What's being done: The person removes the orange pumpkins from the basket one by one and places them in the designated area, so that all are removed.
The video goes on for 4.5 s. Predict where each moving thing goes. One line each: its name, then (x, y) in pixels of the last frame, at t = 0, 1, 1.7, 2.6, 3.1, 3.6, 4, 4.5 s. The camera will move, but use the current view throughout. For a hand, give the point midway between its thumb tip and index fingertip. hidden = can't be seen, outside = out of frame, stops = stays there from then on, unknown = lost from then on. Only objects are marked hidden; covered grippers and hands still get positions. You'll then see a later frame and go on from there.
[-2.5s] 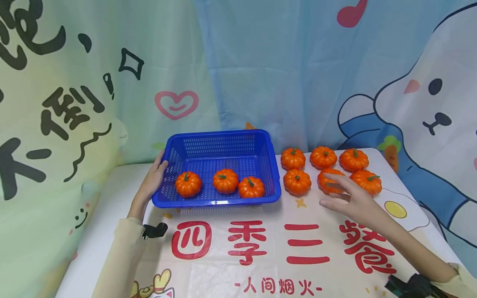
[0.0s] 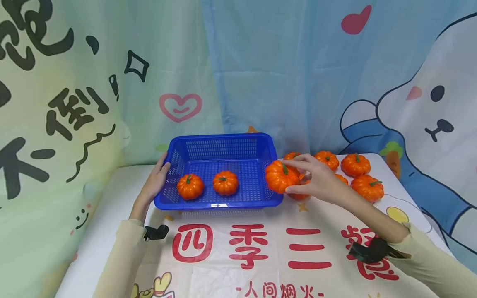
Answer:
small orange pumpkin: (282, 176) (316, 206) (306, 212) stops
right hand: (288, 176) (322, 202) (311, 209) (311, 208) (314, 218) (297, 227) (262, 230) (229, 181)

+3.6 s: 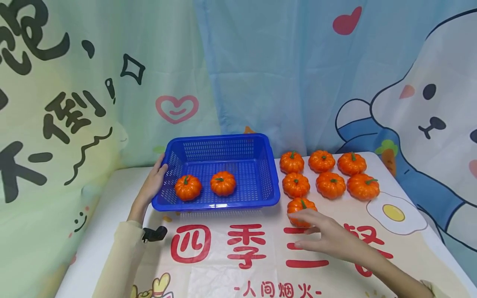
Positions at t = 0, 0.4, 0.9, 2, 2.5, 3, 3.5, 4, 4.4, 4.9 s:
small orange pumpkin: (223, 184) (223, 184) (223, 184) (220, 184) (220, 184) (229, 172) (261, 203) (286, 232) (315, 229) (336, 218)
right hand: (294, 226) (259, 230) (226, 181) (225, 181) (224, 182) (233, 172) (264, 200) (289, 225) (318, 221) (340, 212)

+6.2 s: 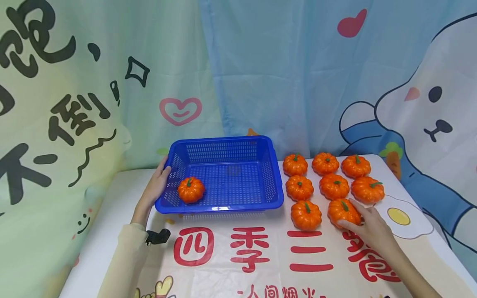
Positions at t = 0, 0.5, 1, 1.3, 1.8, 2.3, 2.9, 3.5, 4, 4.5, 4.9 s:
small orange pumpkin: (191, 190) (191, 190) (191, 190) (191, 190) (191, 190) (191, 190) (191, 190) (191, 190) (191, 189) (194, 183) (220, 189)
right hand: (346, 208) (348, 204) (342, 206) (326, 212) (291, 225) (238, 209) (201, 181) (195, 186) (195, 185) (199, 178) (226, 184)

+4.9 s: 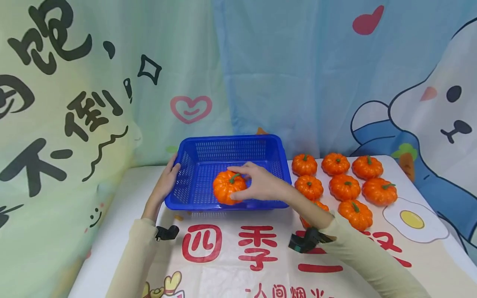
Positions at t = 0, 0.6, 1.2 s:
small orange pumpkin: (230, 187) (292, 225) (396, 215)
right hand: (235, 182) (298, 216) (403, 207)

